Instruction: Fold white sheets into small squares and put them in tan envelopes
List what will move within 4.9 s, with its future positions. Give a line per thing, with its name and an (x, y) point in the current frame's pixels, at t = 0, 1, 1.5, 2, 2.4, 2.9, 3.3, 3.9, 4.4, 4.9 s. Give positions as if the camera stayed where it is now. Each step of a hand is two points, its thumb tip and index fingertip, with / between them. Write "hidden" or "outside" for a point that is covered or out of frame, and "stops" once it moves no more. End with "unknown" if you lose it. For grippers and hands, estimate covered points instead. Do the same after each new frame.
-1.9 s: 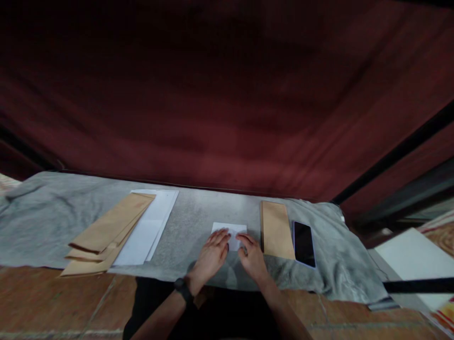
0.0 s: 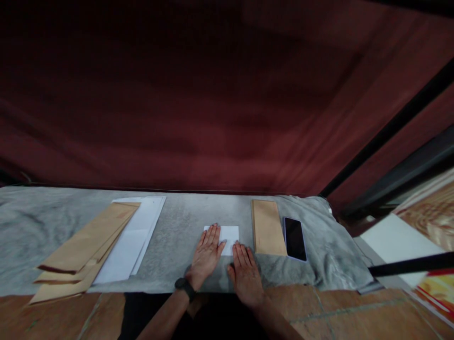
left hand: (223, 244)/(221, 228) (213, 232)/(214, 225) (210, 246)/(203, 225) (204, 240)/(208, 224) (221, 254)/(224, 238) (215, 250)/(212, 233) (225, 260)/(221, 242) (217, 262)/(221, 244) (223, 244)/(221, 229) (230, 249)/(240, 238)
right hand: (230, 266)/(232, 247) (233, 247)/(227, 234) (235, 239)/(233, 236) (239, 246)/(236, 237) (228, 247)/(226, 237) (231, 252)/(234, 235) (234, 253)/(235, 237) (224, 261)/(224, 244) (229, 266)/(231, 247) (233, 274)/(231, 257)

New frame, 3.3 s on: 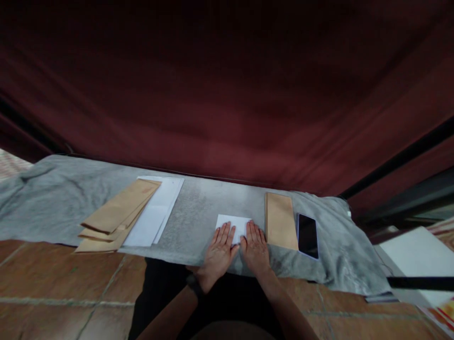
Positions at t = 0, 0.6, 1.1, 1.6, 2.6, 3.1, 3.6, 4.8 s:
left hand: (236, 244)/(233, 227) (228, 245)/(233, 229) (235, 229)/(234, 215) (242, 235)/(251, 226) (233, 267)/(242, 246) (235, 268)/(238, 251) (235, 268)/(241, 247) (230, 235)/(225, 215)
right hand: (245, 239)/(247, 224) (235, 244)/(236, 229) (239, 249)/(242, 233) (243, 258)/(242, 242) (244, 254)/(242, 240) (222, 233)/(218, 224) (231, 234)/(230, 221) (239, 246)/(247, 228)

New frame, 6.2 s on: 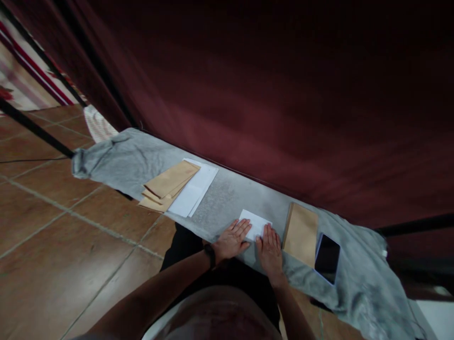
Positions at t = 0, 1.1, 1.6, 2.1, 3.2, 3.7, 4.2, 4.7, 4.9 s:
left hand: (249, 245)/(252, 228) (243, 228)/(248, 230) (242, 220)/(243, 211) (238, 220)/(243, 211) (257, 233)/(262, 221) (261, 236)/(269, 226) (258, 241)/(265, 229) (257, 253)/(259, 234) (256, 256)/(258, 234)
right hand: (259, 240)/(265, 227) (263, 242)/(264, 230) (270, 227)/(266, 230) (269, 229)/(272, 217) (260, 244)/(265, 231) (266, 252)/(264, 238) (260, 233)/(263, 221) stops

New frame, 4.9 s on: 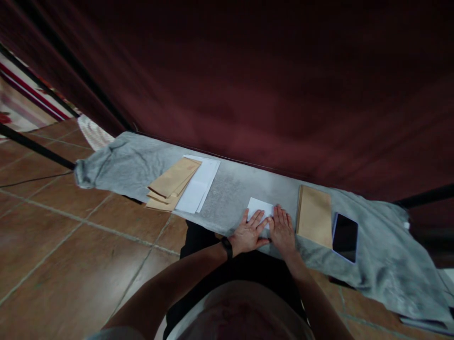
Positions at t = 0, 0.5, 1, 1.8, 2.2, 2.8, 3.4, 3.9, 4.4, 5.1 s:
folded white paper: (260, 213) (264, 213) (264, 213) (265, 212) (266, 213) (265, 214) (268, 207) (261, 214) stops
left hand: (269, 243)/(269, 221) (265, 244)/(264, 221) (264, 242)/(262, 217) (265, 226)/(264, 208) (268, 220)/(265, 203) (266, 220)/(261, 203) (262, 213)/(271, 200) (251, 228)/(258, 221) (260, 222)/(264, 209) (255, 219)/(252, 204)
right hand: (271, 222)/(275, 209) (264, 224)/(265, 210) (266, 226)/(270, 212) (272, 228)/(279, 215) (273, 228)/(279, 214) (276, 211)/(275, 203) (277, 203)/(273, 202) (273, 233)/(265, 229) (263, 221)/(264, 208) (268, 226)/(276, 212)

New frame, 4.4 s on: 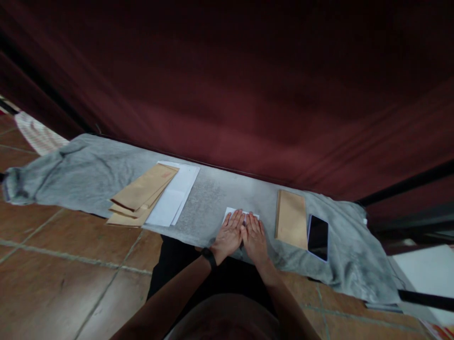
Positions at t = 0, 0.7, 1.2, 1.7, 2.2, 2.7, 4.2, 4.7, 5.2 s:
folded white paper: (243, 221) (238, 222) (232, 225) (234, 228) (238, 225) (246, 222) (239, 230) stops
tan envelope: (145, 186) (145, 186) (145, 186) (145, 186) (145, 186) (145, 186) (132, 192) (202, 216) (216, 219)
left hand: (241, 230)/(245, 216) (236, 228)/(232, 212) (235, 229)/(232, 212) (237, 229)/(232, 212) (231, 228)/(228, 212) (244, 232)/(244, 217) (105, 190)/(111, 192) (207, 230)/(203, 226) (213, 229)/(206, 232)
right hand: (244, 229)/(244, 216) (248, 234)/(256, 219) (239, 236)/(245, 220) (242, 241)/(250, 224) (247, 243)/(255, 226) (247, 241)/(256, 226) (247, 244)/(243, 230) (219, 231)/(216, 223) (232, 229)/(227, 225)

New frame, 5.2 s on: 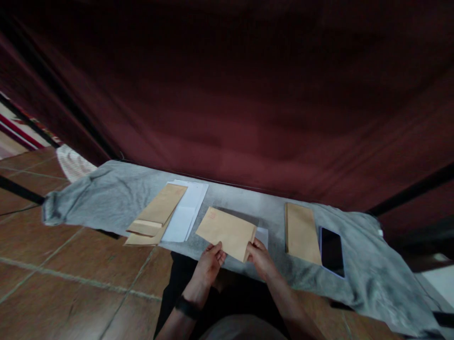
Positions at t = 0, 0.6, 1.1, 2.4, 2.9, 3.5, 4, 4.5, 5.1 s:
folded white paper: (261, 237) (261, 237) (261, 237) (261, 237) (261, 237) (254, 237) (270, 224) (263, 235) (261, 241)
tan envelope: (226, 233) (233, 240) (237, 241) (246, 250) (240, 249) (215, 240) (214, 241) (213, 242) (227, 244)
left hand: (224, 243)/(217, 246) (243, 259)/(248, 229) (247, 259)/(253, 228) (233, 263)/(243, 233) (241, 264)/(250, 236) (215, 253)/(215, 225) (215, 255)/(213, 226) (216, 257)/(214, 227) (228, 261)/(228, 227)
right hand: (243, 242)/(237, 239) (252, 244)/(247, 238) (268, 240)/(266, 236) (266, 251)/(263, 252) (261, 255)/(258, 252) (259, 240)/(266, 238) (279, 232)/(279, 233) (273, 238)/(274, 246) (254, 239)/(251, 243)

